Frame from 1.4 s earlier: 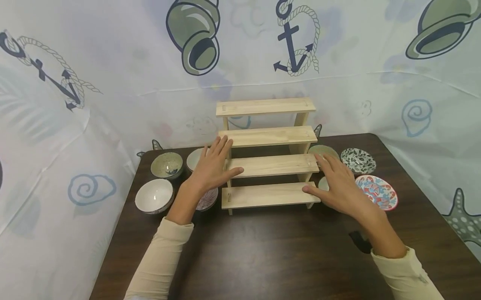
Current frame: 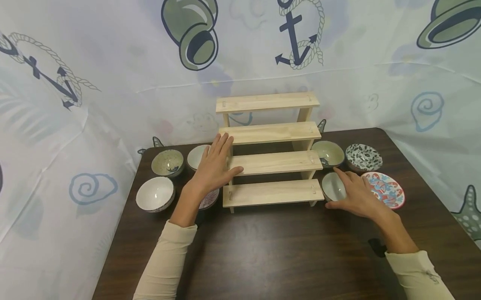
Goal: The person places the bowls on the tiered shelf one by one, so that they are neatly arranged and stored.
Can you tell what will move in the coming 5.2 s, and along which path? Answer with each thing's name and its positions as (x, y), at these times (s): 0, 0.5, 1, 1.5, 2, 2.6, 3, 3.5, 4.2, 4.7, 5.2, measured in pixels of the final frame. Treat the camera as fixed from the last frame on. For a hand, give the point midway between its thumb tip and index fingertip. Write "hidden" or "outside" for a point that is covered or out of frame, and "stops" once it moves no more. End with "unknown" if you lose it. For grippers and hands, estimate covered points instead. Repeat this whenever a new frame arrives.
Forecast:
white bowl with dark rim: (338, 187) (339, 186) (338, 179) (339, 173) (329, 161) (314, 149) (307, 145) (291, 140) (272, 131) (259, 121) (249, 109)
right hand: (323, 186) (325, 183) (327, 173) (326, 167) (312, 155) (298, 145) (289, 140) (276, 134) (257, 127) (245, 118) (234, 106)

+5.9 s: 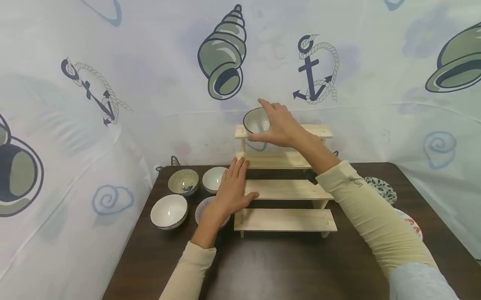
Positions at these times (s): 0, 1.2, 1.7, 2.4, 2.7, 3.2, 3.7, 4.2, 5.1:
right hand: (247, 119) (244, 114) (250, 114) (265, 123) (271, 127) (285, 136) (299, 144) (311, 151) (334, 168)

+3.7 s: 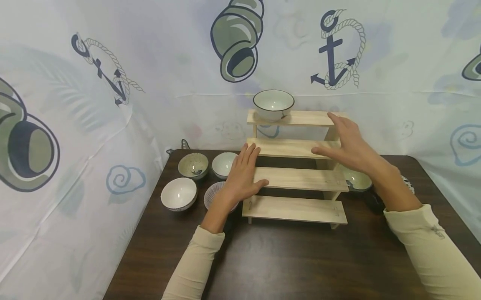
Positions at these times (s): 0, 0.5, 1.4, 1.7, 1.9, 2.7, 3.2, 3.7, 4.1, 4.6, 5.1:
right hand: (314, 132) (326, 140) (350, 159) (355, 164) (361, 169) (378, 194) (388, 210) (391, 216) (396, 217) (401, 216) (404, 213)

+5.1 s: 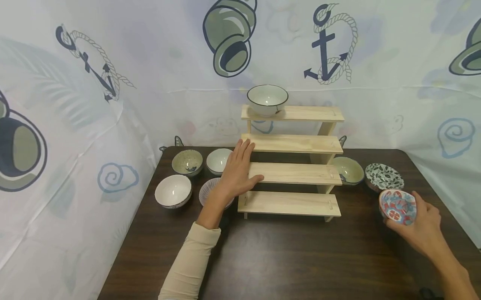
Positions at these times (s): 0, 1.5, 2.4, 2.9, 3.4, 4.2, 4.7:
red and blue patterned bowl: (400, 209) (399, 182) (391, 160) (380, 148) (367, 139) (352, 126) (344, 117)
right hand: (395, 205) (393, 179) (384, 156) (372, 144) (359, 133) (344, 119) (335, 112)

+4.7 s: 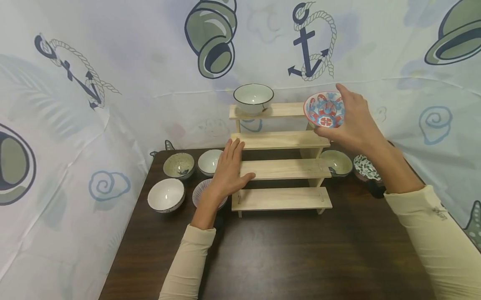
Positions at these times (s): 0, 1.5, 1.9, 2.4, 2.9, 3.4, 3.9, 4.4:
red and blue patterned bowl: (327, 111) (303, 93) (302, 92) (306, 93) (302, 96) stops
right hand: (319, 107) (293, 87) (294, 82) (297, 83) (292, 88) (302, 90) (313, 95) (324, 103)

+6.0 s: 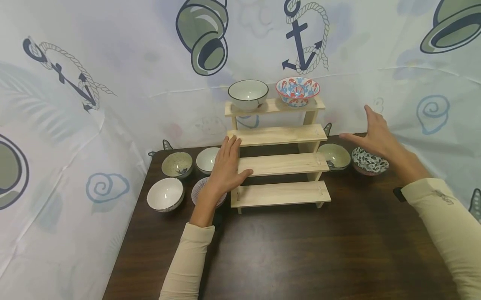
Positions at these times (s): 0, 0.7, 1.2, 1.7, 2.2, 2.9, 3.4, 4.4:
black and white floral bowl: (369, 161) (369, 161) (369, 161) (369, 161) (369, 161) (368, 159) (372, 154) (374, 141)
right hand: (347, 119) (359, 131) (361, 141) (362, 150) (359, 154) (359, 156) (364, 151) (364, 135)

